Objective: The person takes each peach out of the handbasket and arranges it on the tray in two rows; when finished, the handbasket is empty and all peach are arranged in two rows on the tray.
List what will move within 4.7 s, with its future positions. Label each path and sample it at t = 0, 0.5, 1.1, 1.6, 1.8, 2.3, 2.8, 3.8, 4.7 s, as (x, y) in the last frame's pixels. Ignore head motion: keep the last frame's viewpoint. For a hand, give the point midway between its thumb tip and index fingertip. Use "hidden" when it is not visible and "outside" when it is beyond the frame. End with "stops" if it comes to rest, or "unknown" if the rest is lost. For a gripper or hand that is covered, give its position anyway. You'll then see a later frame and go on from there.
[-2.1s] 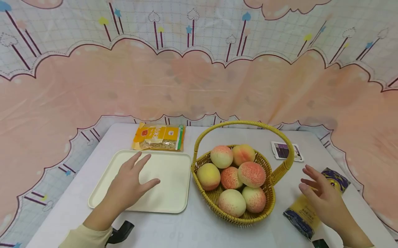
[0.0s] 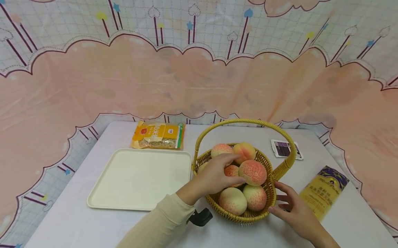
pink speckled peach: (252, 173) (252, 173) (253, 173) (253, 173) (253, 173) (249, 175) (227, 182) (163, 169) (136, 159)
yellow wicker handbasket: (238, 179) (238, 179) (238, 179) (238, 179) (238, 179) (238, 179) (238, 179) (237, 178) (235, 168)
left hand: (240, 168) (246, 167) (250, 169) (249, 170) (249, 170) (244, 173) (222, 179) (157, 167) (130, 157)
right hand: (266, 191) (266, 192) (266, 193) (266, 193) (266, 193) (266, 193) (265, 192) (264, 190) (259, 180)

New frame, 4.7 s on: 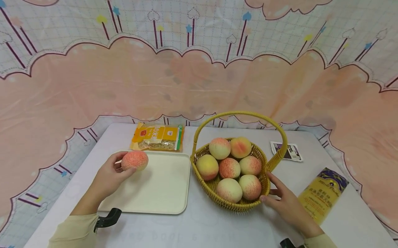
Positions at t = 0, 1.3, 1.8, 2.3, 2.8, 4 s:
pink speckled peach: (135, 161) (117, 157) (116, 155) stops
left hand: (129, 159) (108, 155) (108, 153) (109, 151) (109, 149) (176, 165)

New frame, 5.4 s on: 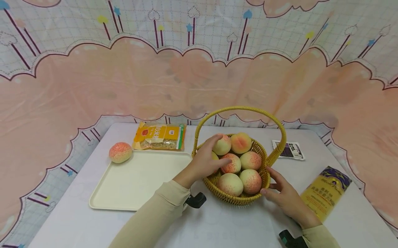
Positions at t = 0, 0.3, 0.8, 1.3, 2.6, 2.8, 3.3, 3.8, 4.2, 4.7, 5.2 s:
pale green and pink peach: (221, 145) (221, 144) (221, 144) (221, 144) (222, 145) (224, 145) (227, 151) (226, 159) (216, 164) (190, 162) (166, 156)
left hand: (222, 146) (222, 142) (219, 139) (219, 138) (220, 141) (221, 142) (224, 148) (223, 156) (212, 162) (185, 161) (162, 155)

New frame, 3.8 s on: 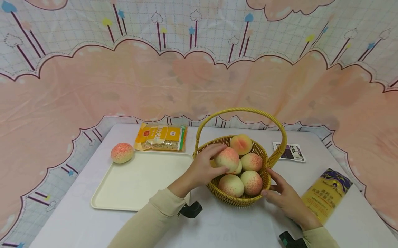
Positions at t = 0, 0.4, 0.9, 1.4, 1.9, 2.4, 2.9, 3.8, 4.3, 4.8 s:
pale green and pink peach: (227, 160) (217, 165) (191, 163) (168, 157) (153, 153) (145, 153) stops
left hand: (224, 157) (213, 162) (186, 162) (164, 155) (149, 151) (139, 150) stops

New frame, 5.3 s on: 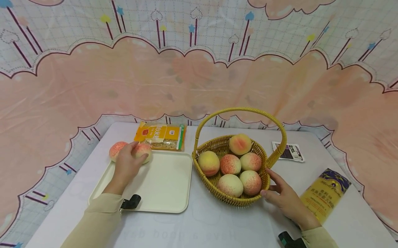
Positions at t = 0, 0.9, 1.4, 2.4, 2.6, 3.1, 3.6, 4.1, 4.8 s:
cream and pink speckled peach: (231, 186) (231, 186) (231, 186) (231, 186) (231, 186) (232, 186) (231, 186) (232, 184) (222, 177)
left hand: (138, 148) (183, 165) (212, 172) (230, 180) (231, 181) (231, 184) (232, 185) (232, 182) (223, 175)

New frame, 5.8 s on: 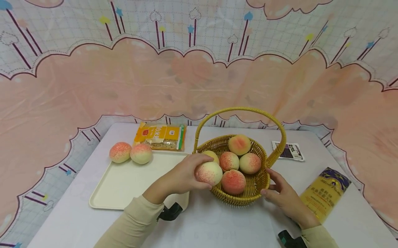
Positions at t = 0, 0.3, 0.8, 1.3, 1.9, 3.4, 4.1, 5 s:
cream and pink speckled peach: (209, 174) (209, 173) (207, 173) (191, 169) (168, 159) (164, 154) (163, 157) (163, 157)
left hand: (208, 172) (206, 170) (204, 171) (187, 168) (165, 159) (160, 153) stops

